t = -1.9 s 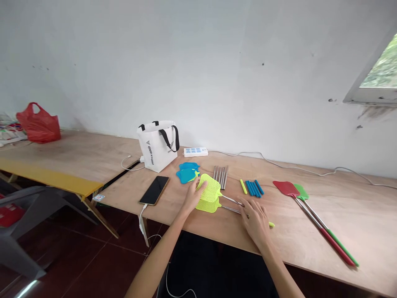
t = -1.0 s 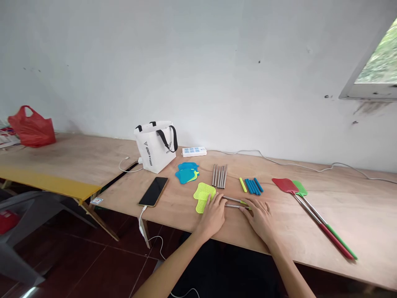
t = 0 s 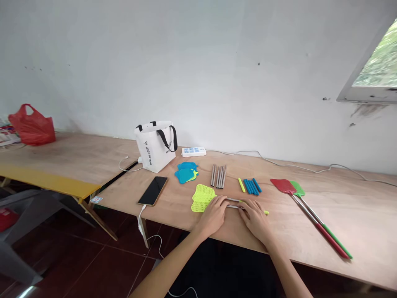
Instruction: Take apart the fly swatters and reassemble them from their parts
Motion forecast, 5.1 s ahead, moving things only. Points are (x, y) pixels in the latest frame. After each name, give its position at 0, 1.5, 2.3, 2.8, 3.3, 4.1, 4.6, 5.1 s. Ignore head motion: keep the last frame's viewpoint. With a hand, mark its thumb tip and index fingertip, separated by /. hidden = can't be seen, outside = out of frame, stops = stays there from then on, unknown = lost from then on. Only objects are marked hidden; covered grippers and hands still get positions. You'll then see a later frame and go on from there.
yellow-green fly swatter: (230, 199) (230, 199) (230, 199) (230, 204) (231, 198) (224, 201) (213, 187) (213, 191)
left hand: (221, 210)/(232, 206) (228, 209)/(233, 205) (228, 209)/(232, 205) (228, 209)/(230, 208) (234, 211)/(235, 211) (219, 190)/(225, 197) (178, 169)/(182, 176) (187, 172)/(194, 181)
right hand: (242, 209)/(237, 207) (244, 210)/(235, 203) (244, 209)/(236, 203) (240, 208)/(239, 207) (245, 203)/(244, 205) (233, 207)/(233, 216) (251, 204)/(250, 210) (244, 208)/(242, 212)

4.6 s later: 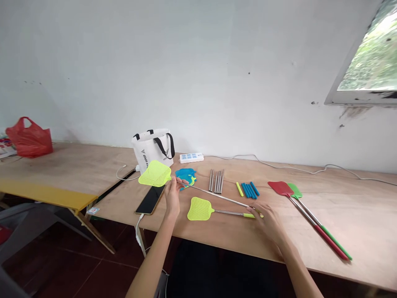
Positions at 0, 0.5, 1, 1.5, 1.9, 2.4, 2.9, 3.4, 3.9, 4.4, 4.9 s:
yellow-green fly swatter: (211, 193) (211, 197) (222, 207) (223, 208) (224, 209) (223, 208) (224, 209) (223, 209) (224, 210) (211, 200) (216, 198)
left hand: (175, 176)/(179, 183) (184, 178)/(191, 187) (224, 202)/(232, 210) (222, 201)/(228, 210) (224, 202)/(227, 211) (225, 204)/(226, 212) (229, 206)/(227, 211) (221, 200)/(228, 213) (223, 201)/(229, 212) (194, 186)/(202, 197) (199, 182)/(209, 191)
right hand: (249, 208)/(248, 214) (242, 212)/(240, 217) (231, 215)/(227, 214) (228, 216)/(228, 218) (228, 216)/(227, 216) (229, 216)/(228, 217) (229, 216)/(229, 218) (228, 214)/(230, 220) (231, 214)/(229, 219) (233, 213)/(234, 219) (242, 213)/(242, 220)

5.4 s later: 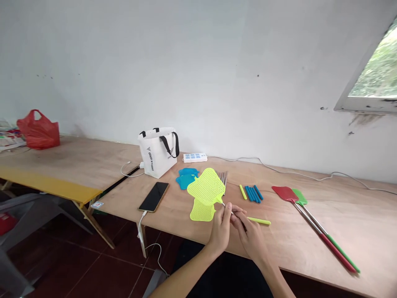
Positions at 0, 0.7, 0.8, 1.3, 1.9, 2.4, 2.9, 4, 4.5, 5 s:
yellow-green fly swatter: (225, 206) (216, 196) (216, 196) (232, 213) (230, 209) (230, 215) (231, 214) (230, 209) (224, 201) (218, 202)
left hand: (229, 202)/(242, 213) (184, 174)/(189, 184) (186, 176)/(193, 183) (234, 208)/(242, 214) (238, 213)/(240, 224) (240, 220)/(241, 230) (240, 222)/(242, 229) (228, 203)/(235, 207) (210, 189)/(216, 195) (201, 185)/(208, 194)
right hand: (235, 218)/(229, 219) (256, 214)/(257, 221) (255, 214)/(256, 221) (235, 216)/(231, 217) (242, 217)/(236, 214) (241, 219)/(234, 216) (242, 216)/(242, 221) (241, 216)/(237, 217) (244, 213)/(243, 219) (238, 215)/(237, 220)

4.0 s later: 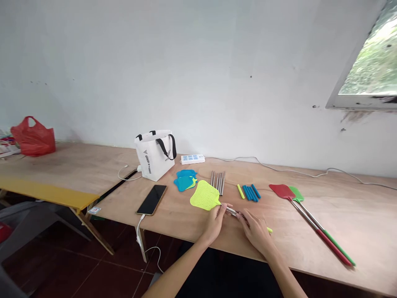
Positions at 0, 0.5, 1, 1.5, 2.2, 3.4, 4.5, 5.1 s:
yellow-green fly swatter: (228, 209) (223, 201) (216, 202) (216, 202) (212, 201) (224, 211) (221, 210) (215, 199)
left hand: (226, 203)/(233, 207) (207, 189)/(214, 196) (199, 187)/(206, 195) (203, 187)/(208, 197) (167, 178)/(177, 186) (221, 203)/(231, 210) (210, 196)/(216, 205) (171, 176)/(177, 186)
right hand: (239, 216)/(236, 217) (242, 212)/(242, 218) (236, 214)/(236, 220) (238, 214)/(237, 221) (257, 213)/(255, 218) (230, 218)/(228, 215) (232, 217)/(231, 221) (264, 216)/(264, 223)

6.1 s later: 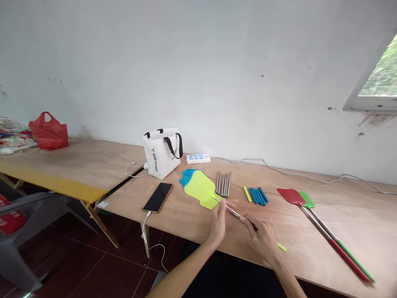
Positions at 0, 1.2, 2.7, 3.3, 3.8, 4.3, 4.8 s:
left hand: (223, 199)/(235, 207) (211, 189)/(219, 198) (239, 213)/(239, 233) (236, 222)/(241, 211) (237, 222)/(239, 209) (237, 222)/(235, 207) (240, 227)/(246, 216)
right hand: (241, 218)/(239, 223) (247, 216)/(243, 223) (241, 220)/(240, 222) (246, 223)/(234, 211) (246, 223)/(236, 212) (249, 221)/(239, 210) (252, 220)/(246, 216)

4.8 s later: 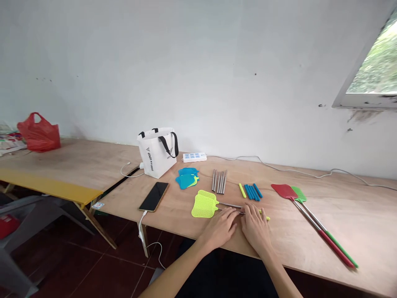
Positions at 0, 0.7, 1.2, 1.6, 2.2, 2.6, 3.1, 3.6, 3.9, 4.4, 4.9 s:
yellow-green fly swatter: (231, 205) (231, 204) (228, 203) (228, 203) (229, 203) (228, 205) (229, 205) (295, 196) (299, 209) (297, 208) (299, 212)
yellow-green fly swatter: (228, 211) (230, 210) (226, 208) (226, 208) (226, 208) (225, 209) (227, 208) (293, 198) (294, 211) (291, 211) (293, 214)
left hand: (236, 223)/(241, 212) (234, 219)/(235, 211) (234, 225)/(233, 227) stops
right hand: (247, 216)/(241, 212) (245, 217)/(235, 206) (238, 217)/(234, 219) (238, 217)/(234, 219) (240, 216)/(234, 215) (240, 216)/(233, 210) (243, 216)/(234, 212) (301, 212)/(297, 209) (303, 219)/(298, 215) (298, 218)/(294, 214) (308, 218)/(305, 220)

